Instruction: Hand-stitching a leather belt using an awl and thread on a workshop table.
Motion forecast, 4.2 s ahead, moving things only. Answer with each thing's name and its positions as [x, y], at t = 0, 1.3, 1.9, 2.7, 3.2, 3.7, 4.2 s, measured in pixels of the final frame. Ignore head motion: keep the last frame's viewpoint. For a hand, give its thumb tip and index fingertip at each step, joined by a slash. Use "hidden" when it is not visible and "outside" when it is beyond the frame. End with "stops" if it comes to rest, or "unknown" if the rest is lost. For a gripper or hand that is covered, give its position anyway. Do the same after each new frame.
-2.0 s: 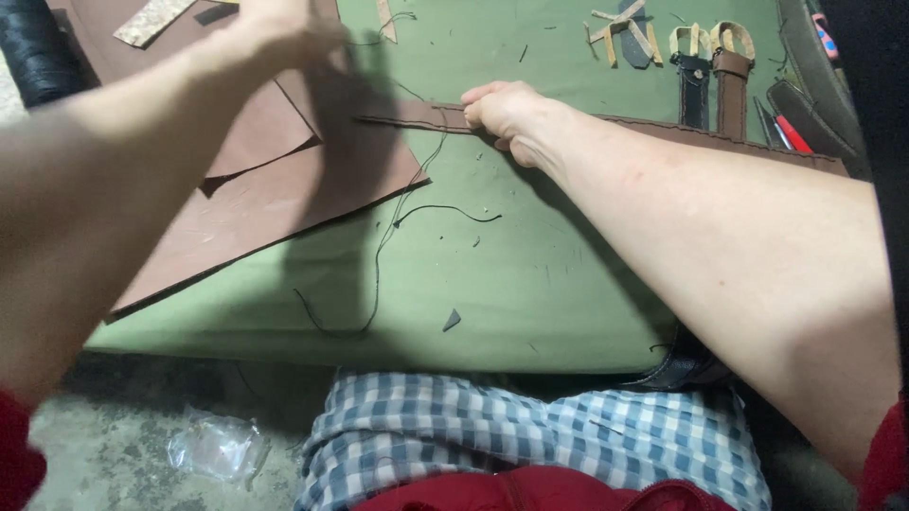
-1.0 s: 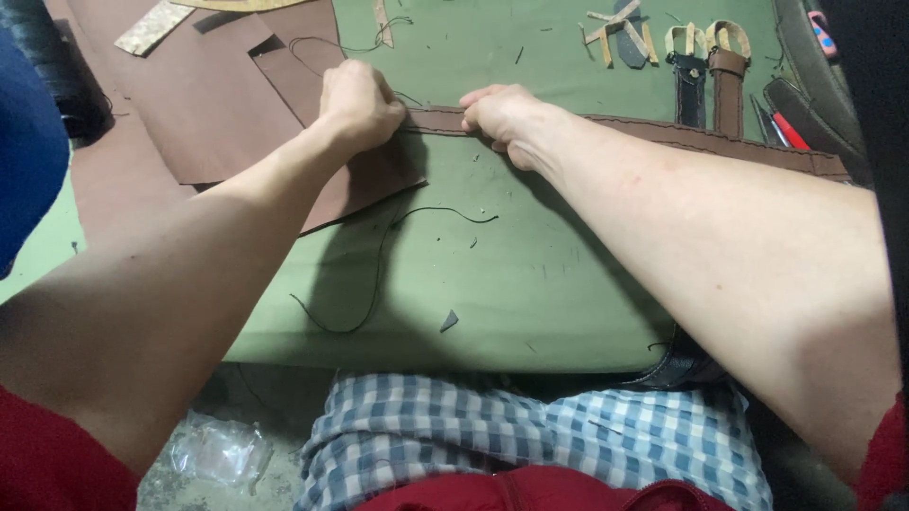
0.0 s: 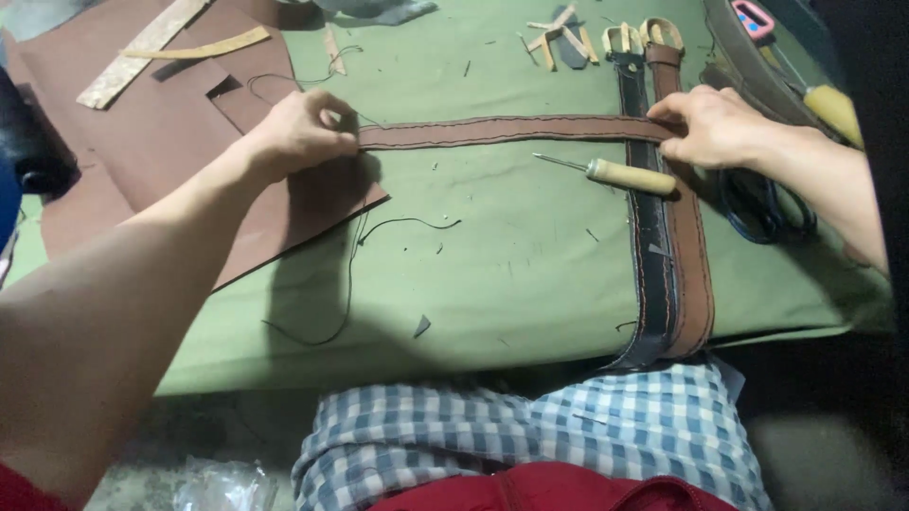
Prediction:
brown stitched leather belt strip: [561, 126] [629, 110] [588, 115] stops
long black stitching thread: [358, 234] [380, 240] [368, 239] [327, 224] [379, 209] [376, 221] [417, 198]
left hand: [351, 145]/[358, 129] [438, 148]/[426, 136] [413, 129]/[396, 113] [362, 126]/[374, 136] [394, 88]/[408, 91] [389, 103]/[398, 107] [356, 255]/[356, 276]
right hand: [661, 143]/[650, 111] [614, 72]/[595, 59] [482, 139]/[472, 122] [477, 132]/[473, 126] [477, 130]/[472, 124] [475, 129]/[472, 123] [481, 135]/[478, 125]

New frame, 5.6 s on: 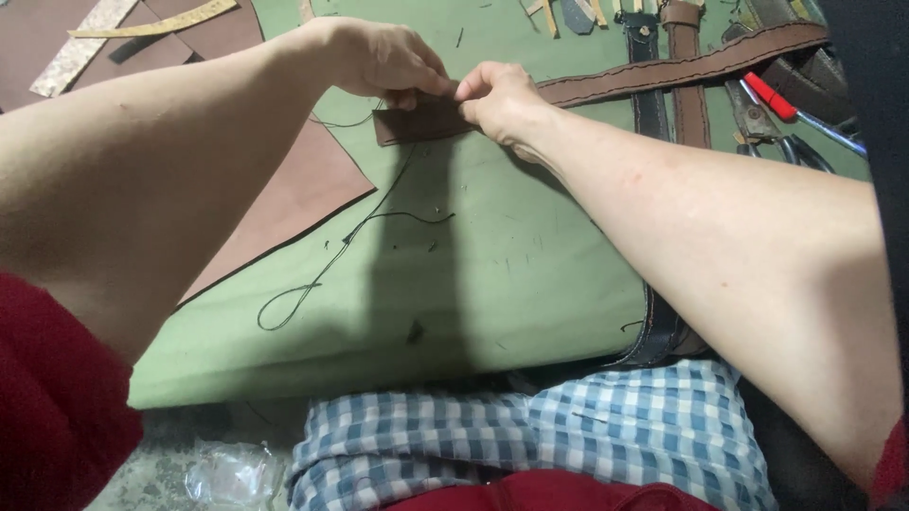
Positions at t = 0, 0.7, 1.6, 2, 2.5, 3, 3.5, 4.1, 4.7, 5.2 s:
wooden-handled awl: hidden hidden hidden hidden hidden hidden hidden [611, 157] [508, 153] [499, 146]
long black stitching thread: [381, 202] [381, 201] [373, 213] [369, 214] [352, 235] [405, 231] stops
left hand: [442, 91]/[445, 101] [405, 87]/[401, 93] [438, 114]/[426, 112] [420, 111]/[420, 112] [403, 156]/[388, 160] [390, 106]/[398, 107] [441, 109]/[430, 110] [440, 86]/[428, 119] [443, 117]/[427, 112] [443, 118]/[429, 111]
right hand: [466, 112]/[459, 101] [459, 108]/[453, 105] [463, 107]/[454, 104] [457, 104]/[451, 106] [450, 108]/[456, 106] [454, 111]/[458, 106] [464, 111]/[453, 99] [582, 168]/[593, 149] [478, 122]/[477, 84] [468, 121]/[471, 88]

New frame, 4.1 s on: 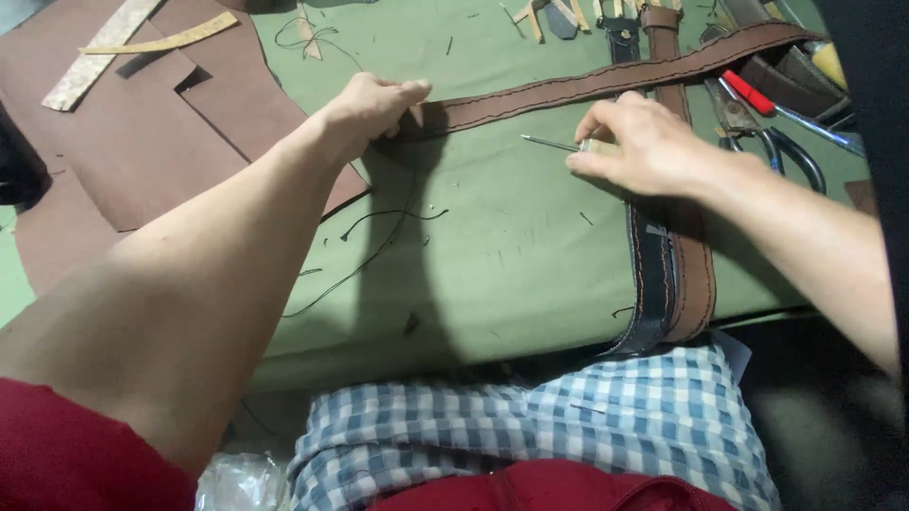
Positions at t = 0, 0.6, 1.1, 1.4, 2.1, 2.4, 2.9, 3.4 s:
wooden-handled awl: [596, 149] [499, 148] [490, 143] [490, 142] [487, 131] [487, 134] [486, 130] [480, 136]
left hand: [433, 87]/[422, 120] [437, 118]/[422, 113] [437, 119]/[423, 113] [436, 119]/[426, 112] [423, 111]/[429, 111] [423, 112]/[429, 112] [426, 112]/[428, 111] [430, 111]/[429, 113]
right hand: [570, 159]/[580, 143] [468, 118]/[468, 84] [460, 119]/[462, 90] [457, 117]/[460, 92] [454, 104]/[447, 95] [458, 109]/[448, 96] [461, 108]/[442, 102] [454, 109]/[438, 116]

